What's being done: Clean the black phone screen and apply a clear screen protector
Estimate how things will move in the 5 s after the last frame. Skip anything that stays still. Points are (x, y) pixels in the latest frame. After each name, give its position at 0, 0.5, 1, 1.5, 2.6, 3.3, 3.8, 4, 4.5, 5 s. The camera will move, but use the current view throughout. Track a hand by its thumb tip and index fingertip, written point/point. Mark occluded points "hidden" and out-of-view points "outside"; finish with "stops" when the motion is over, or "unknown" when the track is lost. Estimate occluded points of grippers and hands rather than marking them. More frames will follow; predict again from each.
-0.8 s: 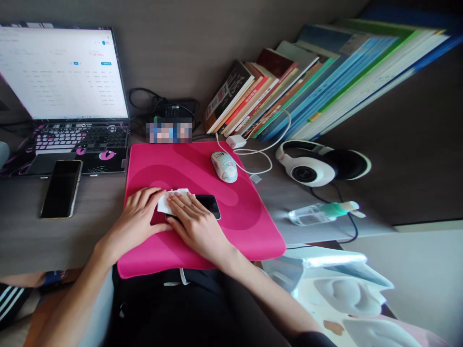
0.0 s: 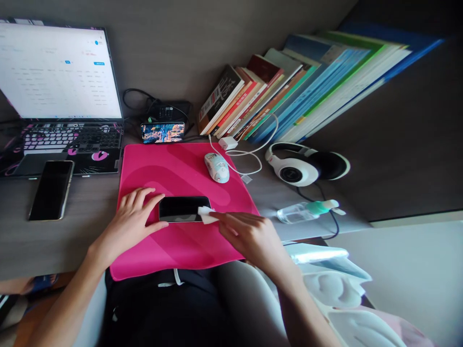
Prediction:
white cleaning wipe: (208, 215) (236, 200) stops
left hand: (166, 221)/(165, 195) (159, 219)/(170, 195) (161, 219)/(174, 201) (160, 219)/(173, 202) (160, 219)/(173, 204) (158, 219)/(171, 203) (158, 221)/(171, 205) (158, 222)/(172, 207) (154, 221)/(169, 208) (158, 222)/(170, 208)
right hand: (222, 220)/(210, 215) (206, 206)/(194, 187) (190, 209)/(182, 195) stops

